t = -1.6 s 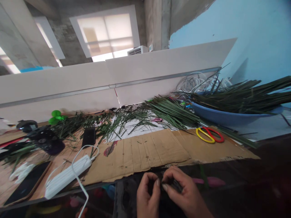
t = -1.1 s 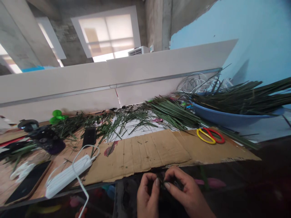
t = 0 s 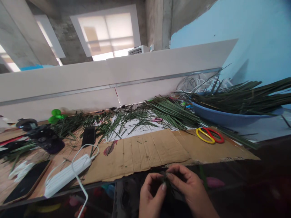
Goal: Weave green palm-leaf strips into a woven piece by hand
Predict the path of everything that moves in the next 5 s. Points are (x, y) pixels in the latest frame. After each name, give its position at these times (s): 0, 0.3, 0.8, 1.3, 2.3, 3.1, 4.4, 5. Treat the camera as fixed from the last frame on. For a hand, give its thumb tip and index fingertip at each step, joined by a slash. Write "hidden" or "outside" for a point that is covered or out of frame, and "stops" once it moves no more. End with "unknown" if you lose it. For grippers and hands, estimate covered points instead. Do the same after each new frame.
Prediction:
small woven green palm-leaf piece: (165, 179) (165, 179) (166, 180) (158, 178) (161, 180) (163, 178) (166, 183) (166, 184)
left hand: (164, 182)/(163, 179) (163, 182)/(164, 179) (167, 184)/(166, 186) (155, 175)/(153, 175) (159, 181)/(159, 180) (163, 183)/(161, 180) (164, 187)/(164, 187) (164, 187)/(163, 186)
right hand: (166, 174)/(167, 175) (167, 175)/(168, 177) (167, 173)/(168, 174) (164, 188)/(163, 189) (164, 178)/(163, 176) (164, 175)/(166, 179) (168, 178)/(170, 181) (165, 177)/(165, 181)

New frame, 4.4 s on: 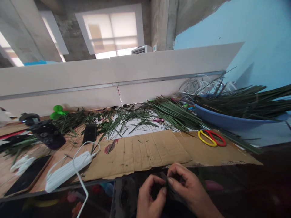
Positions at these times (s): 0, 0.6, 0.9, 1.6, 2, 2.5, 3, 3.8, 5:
left hand: (165, 187)/(165, 187) (165, 187)/(163, 187) (166, 188)/(164, 188) (166, 189)/(163, 189) (166, 189)/(164, 189) (168, 185)/(164, 189) (163, 181)/(164, 187) (163, 183)/(166, 184) (160, 184)/(165, 185)
right hand: (169, 178)/(171, 182) (167, 178)/(166, 181) (167, 179)/(168, 183) (168, 180)/(169, 184) (169, 182)/(170, 186) (170, 181)/(169, 185) (168, 178)/(167, 177) (167, 178)/(167, 182) (172, 183)/(172, 185)

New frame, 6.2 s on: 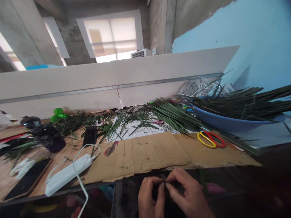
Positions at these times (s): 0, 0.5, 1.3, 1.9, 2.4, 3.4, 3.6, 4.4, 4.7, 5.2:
left hand: (161, 184)/(163, 186) (160, 180)/(159, 184) (157, 179)/(157, 183) (158, 178)/(157, 181) (158, 179)/(157, 183) (161, 181)/(160, 185) (161, 182)/(161, 184) (159, 178)/(161, 182) (161, 181)/(162, 184) (162, 182)/(161, 184)
right hand: (170, 182)/(171, 189) (171, 180)/(169, 181) (166, 189)/(168, 194) (167, 189)/(165, 190) (167, 187)/(164, 188) (167, 187)/(167, 188) (167, 186)/(165, 184) (168, 189)/(166, 191) (167, 189)/(165, 189) (168, 188)/(164, 190)

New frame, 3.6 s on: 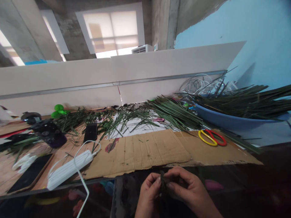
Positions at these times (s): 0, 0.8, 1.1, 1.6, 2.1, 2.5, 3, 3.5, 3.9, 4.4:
right hand: (167, 182)/(166, 181) (168, 185)/(166, 187) (168, 185)/(165, 185) (168, 185)/(164, 186) (167, 178)/(169, 181) (167, 174)/(169, 176) (170, 174)/(170, 177) (170, 186)/(170, 180) (172, 189)/(167, 180) (171, 190)/(165, 179)

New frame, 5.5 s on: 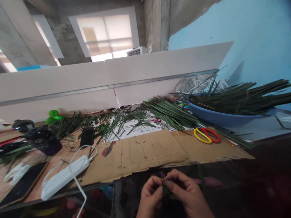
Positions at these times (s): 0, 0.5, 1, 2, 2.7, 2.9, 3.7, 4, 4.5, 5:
small woven green palm-leaf piece: (164, 185) (163, 182) (162, 182) (162, 181) (163, 181) (163, 182) (163, 180) stops
left hand: (163, 187)/(161, 186) (162, 183)/(159, 183) (162, 184)/(159, 182) (161, 184)/(160, 183) (160, 183)/(160, 182) (162, 184)/(161, 182) (162, 182)/(162, 182) (161, 181)/(162, 187) (157, 179)/(160, 185) (160, 183)/(157, 179)
right hand: (165, 180)/(166, 185) (164, 178)/(168, 181) (165, 179)/(166, 186) (163, 179)/(165, 179) (166, 179)/(169, 186) (166, 180)/(170, 187) (170, 181)/(168, 187) (169, 180)/(167, 188) (166, 182)/(165, 188) (165, 178)/(164, 185)

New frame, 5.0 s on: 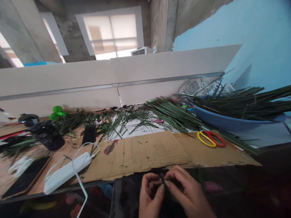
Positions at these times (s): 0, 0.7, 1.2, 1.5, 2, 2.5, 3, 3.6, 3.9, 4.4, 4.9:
left hand: (163, 184)/(159, 180) (160, 185)/(159, 182) (159, 185)/(160, 182) (160, 184)/(161, 183) (162, 184)/(162, 184) (162, 184)/(163, 185) (162, 184)/(163, 182) (162, 185)/(164, 185) (161, 186)/(164, 185) (162, 187)/(168, 187) (161, 188)/(167, 188)

